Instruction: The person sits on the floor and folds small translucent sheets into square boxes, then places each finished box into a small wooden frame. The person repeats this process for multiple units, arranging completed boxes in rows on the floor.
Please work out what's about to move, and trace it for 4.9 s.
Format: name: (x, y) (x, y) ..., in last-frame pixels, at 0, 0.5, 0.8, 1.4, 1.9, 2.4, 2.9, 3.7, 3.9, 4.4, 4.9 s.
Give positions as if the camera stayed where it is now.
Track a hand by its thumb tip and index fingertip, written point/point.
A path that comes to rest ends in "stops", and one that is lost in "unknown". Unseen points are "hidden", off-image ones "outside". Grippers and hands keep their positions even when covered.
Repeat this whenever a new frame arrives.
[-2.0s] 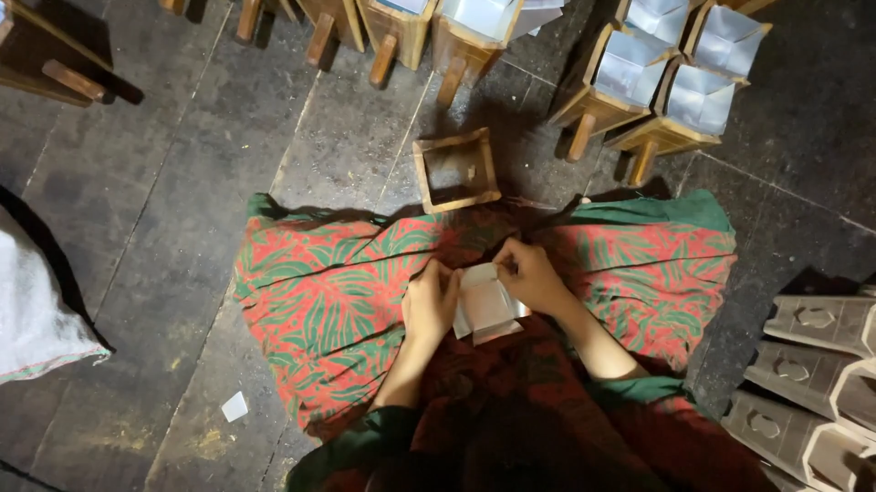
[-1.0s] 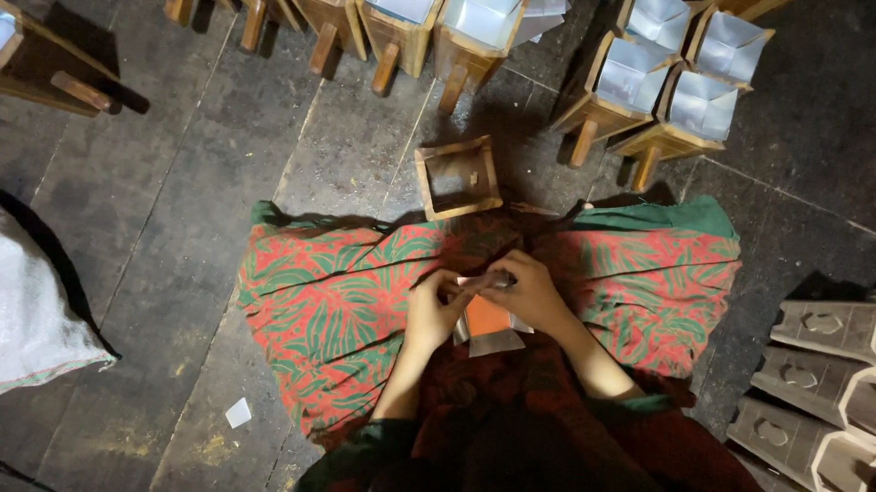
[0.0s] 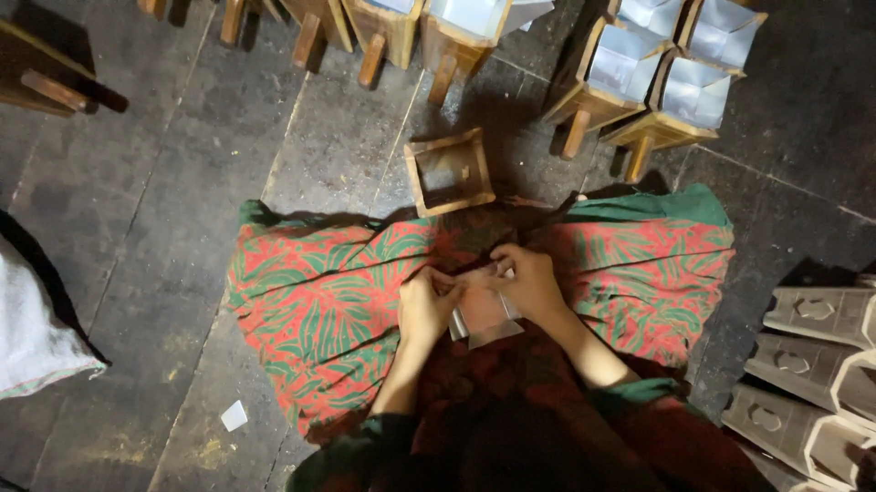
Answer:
left hand: (460, 289)/(448, 286) (458, 289)/(449, 284) (461, 290)/(448, 285) (459, 287)/(449, 288) (454, 287)/(445, 287) (458, 289)/(448, 289) (464, 297)/(448, 293) (455, 286)/(441, 289) (452, 283)/(439, 290) (443, 277)/(434, 287) (450, 275)/(458, 268)
right hand: (486, 277)/(494, 257) (491, 273)/(494, 263) (484, 269)/(493, 267) (470, 274)/(499, 269) (495, 276)/(500, 269) (499, 275)/(499, 270) (485, 278)/(498, 272) (485, 271)/(494, 263) (485, 268)/(493, 263) (501, 269)/(500, 235) (495, 281)/(490, 262)

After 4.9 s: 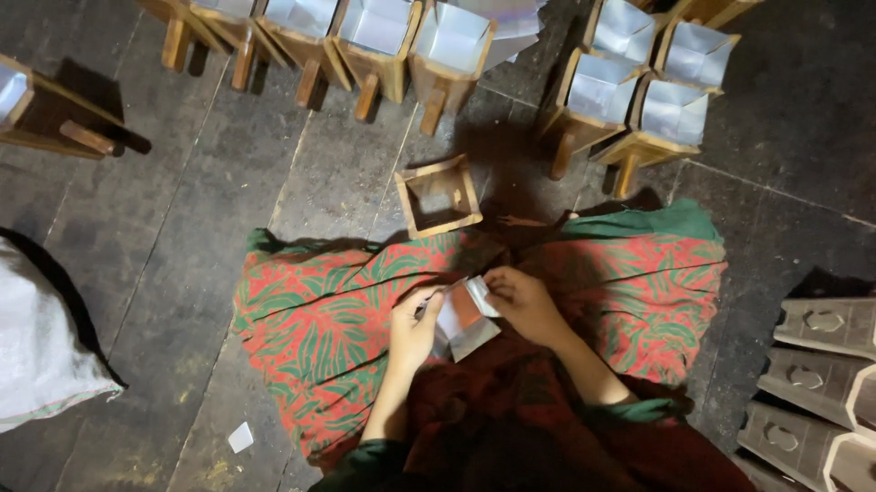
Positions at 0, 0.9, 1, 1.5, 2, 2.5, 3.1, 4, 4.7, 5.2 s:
folded translucent silvery sheet box: (463, 316) (437, 282) (426, 283) (436, 290) (432, 287) (426, 271) (422, 272) (319, 268) (420, 286) (426, 294)
small dark scissors: hidden hidden hidden hidden (470, 281) (455, 281) (477, 260) hidden (457, 284) (475, 276)
left hand: (441, 294)/(449, 287) (439, 312)/(423, 301) (429, 307)/(413, 301) (426, 317)/(420, 311) (422, 297)/(414, 281) (414, 265)/(410, 264) (411, 270)/(403, 269) (323, 261)/(301, 259) (415, 290)/(408, 301) (411, 299)/(406, 294)
right hand: (486, 299)/(482, 281) (478, 265)/(480, 265) (492, 241)/(495, 243) (507, 246)/(496, 250) (470, 284)/(475, 295) (450, 278)/(472, 300) (487, 260)/(456, 263) (520, 296)/(523, 321) (453, 293)/(472, 314) (487, 278)/(474, 293)

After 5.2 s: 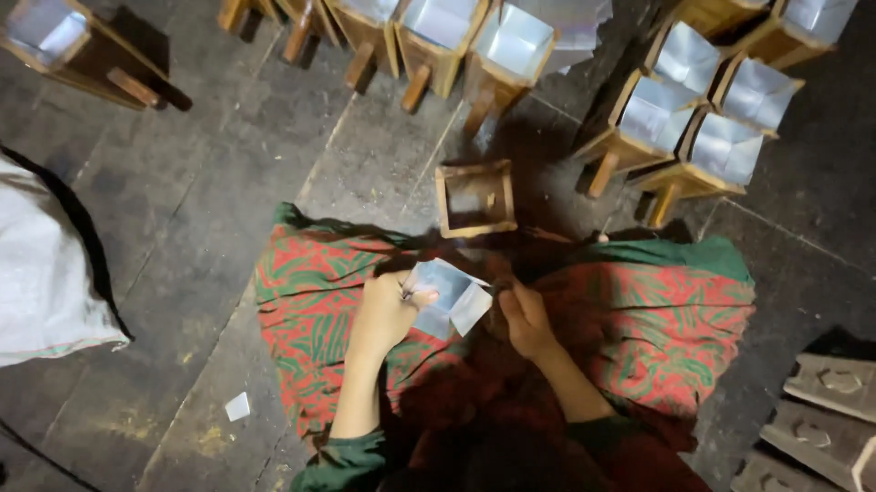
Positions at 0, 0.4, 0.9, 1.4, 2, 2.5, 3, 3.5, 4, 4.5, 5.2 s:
folded translucent silvery sheet box: (446, 295) (452, 269) (396, 259) (446, 283) (452, 296) (450, 290) (453, 279) (436, 275) (354, 247) (436, 298) (451, 321)
small dark scissors: (498, 284) (499, 280) (492, 285) (485, 290) (494, 287) (486, 292) (495, 293) (495, 284) (487, 291) (479, 297) hidden
left hand: (431, 298)/(426, 292) (423, 263)/(390, 243) (404, 252)/(386, 245) (448, 281)/(427, 276) (432, 289)/(436, 277) (441, 275)/(447, 248) (453, 284)/(449, 287) (429, 280)/(420, 287) (351, 246)/(344, 245) (417, 294)/(419, 280) (428, 324)/(413, 295)
right hand: (510, 288)/(493, 301) (495, 292)/(489, 301) (532, 289)/(527, 313) (479, 298)/(497, 321) (499, 303)/(489, 295) (486, 302)/(499, 326) (486, 300)/(503, 324) (497, 295)/(490, 310) (492, 327)/(515, 360) (479, 304)/(491, 331) (487, 299)/(500, 267)

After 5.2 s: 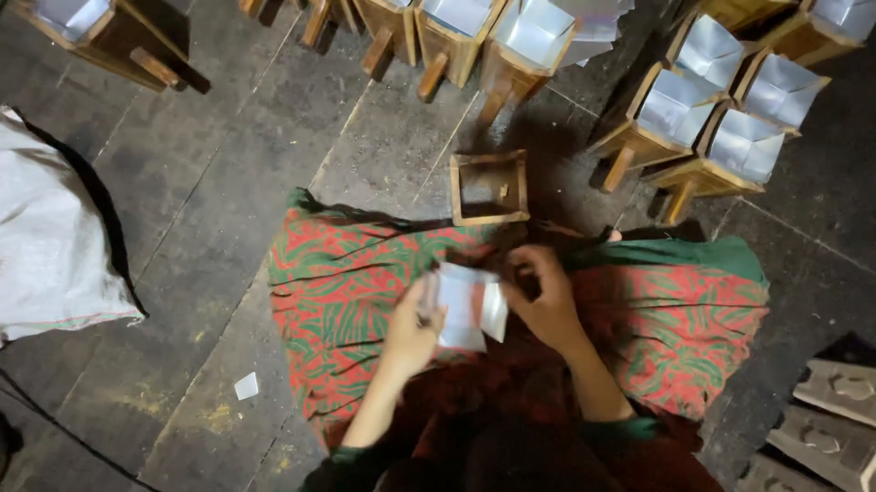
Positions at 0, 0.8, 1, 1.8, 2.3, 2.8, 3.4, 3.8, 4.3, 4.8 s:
folded translucent silvery sheet box: (464, 303) (483, 329) (482, 328) (494, 187) (492, 189) stops
left hand: (442, 305)/(427, 276) (468, 304)/(454, 300) (466, 304)/(452, 297) (453, 192)/(438, 168) (460, 207)/(454, 204) (460, 188)/(460, 182) (464, 198)/(457, 189) (464, 175)/(453, 151) (464, 175)/(455, 149) (494, 213)/(455, 151)
right hand: (501, 283)/(515, 252) (494, 297)/(501, 291) (490, 294)/(501, 293) (534, 178)/(535, 185) (532, 172)/(536, 188) (514, 172)/(527, 154) (510, 175)/(519, 154) (491, 173)/(505, 156) (497, 173)/(505, 154) (492, 185)/(509, 157)

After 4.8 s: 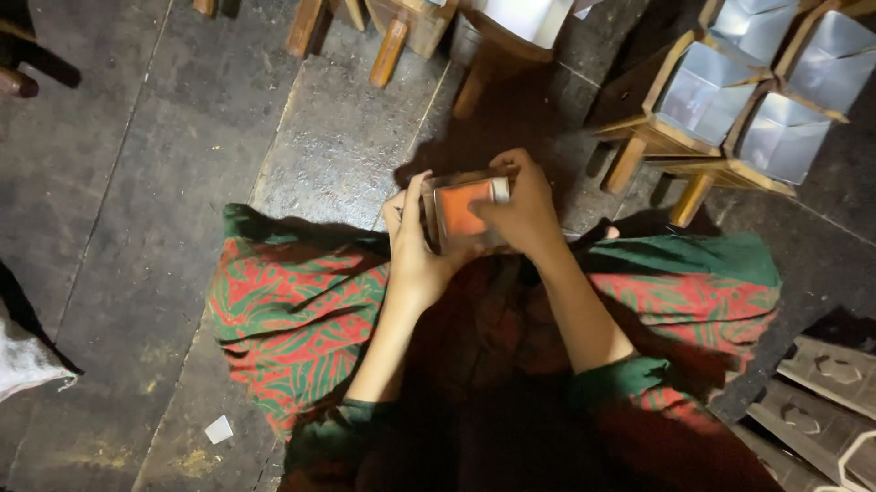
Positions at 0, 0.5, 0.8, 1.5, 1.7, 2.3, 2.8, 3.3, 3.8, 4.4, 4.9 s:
folded translucent silvery sheet box: (467, 210) (467, 212) (473, 207) (473, 213) (469, 198) (468, 192) (471, 195) (483, 219) (484, 218) (471, 200) (475, 222)
wooden frame with handle: (468, 212) (467, 209) (476, 213) (475, 220) (473, 207) (471, 195) (473, 191) (485, 202) (486, 208) (477, 200) (474, 216)
left hand: (479, 251)/(425, 173) (480, 248)/(424, 171) (456, 221)/(422, 176) (436, 223)/(420, 190) (423, 200)/(414, 186) (426, 185)/(416, 180) (419, 192)/(412, 182) (488, 246)/(439, 179) (492, 245)/(444, 184) (468, 213)/(443, 185) (475, 214)/(421, 166)
right hand: (473, 205)/(492, 166) (472, 207)/(494, 169) (522, 187)/(529, 166) (512, 226)/(515, 178) (516, 196)/(520, 175) (506, 187)/(511, 168) (508, 195)/(526, 163) (490, 215)/(527, 170) (494, 215)/(529, 168) (472, 192)/(499, 160) (493, 186)/(538, 138)

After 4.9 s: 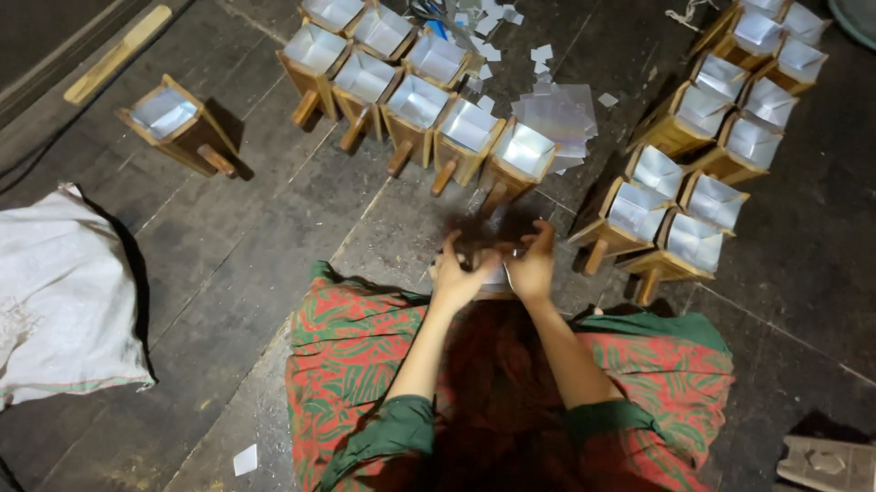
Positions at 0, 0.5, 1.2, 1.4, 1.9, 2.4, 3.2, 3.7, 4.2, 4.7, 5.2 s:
folded translucent silvery sheet box: (494, 272) (492, 270) (322, 249) (195, 222) (113, 184) (101, 149) stops
wooden frame with handle: (493, 271) (491, 270) (337, 235) (212, 221) (132, 194) (119, 160) stops
wooden frame with handle: (517, 161) (517, 161) (517, 161) (517, 161) (517, 161) (517, 161) (505, 216) (503, 241) (498, 251) (501, 238) (511, 243)
folded translucent silvery sheet box: (524, 149) (524, 149) (524, 149) (524, 149) (524, 149) (524, 149) (511, 208) (510, 235) (503, 243) (508, 233) (494, 296)
left hand: (496, 254)/(459, 231) (499, 245)/(487, 238) (302, 242)/(314, 246) (187, 235)/(192, 249) (100, 207)/(97, 204) (226, 174)/(193, 156) (497, 263)/(482, 275) (470, 243)/(466, 241) (475, 264)/(460, 235) (488, 263)/(462, 234) (455, 311)/(451, 270)
right hand: (507, 253)/(537, 222) (492, 247)/(512, 241) (436, 295)/(433, 289) (434, 309)/(434, 306) (468, 285)/(476, 281) (461, 282)/(471, 279) (517, 281)/(520, 282) (531, 252)/(528, 239) (523, 271)/(525, 243) (529, 258)/(540, 226) (506, 314)/(499, 317)

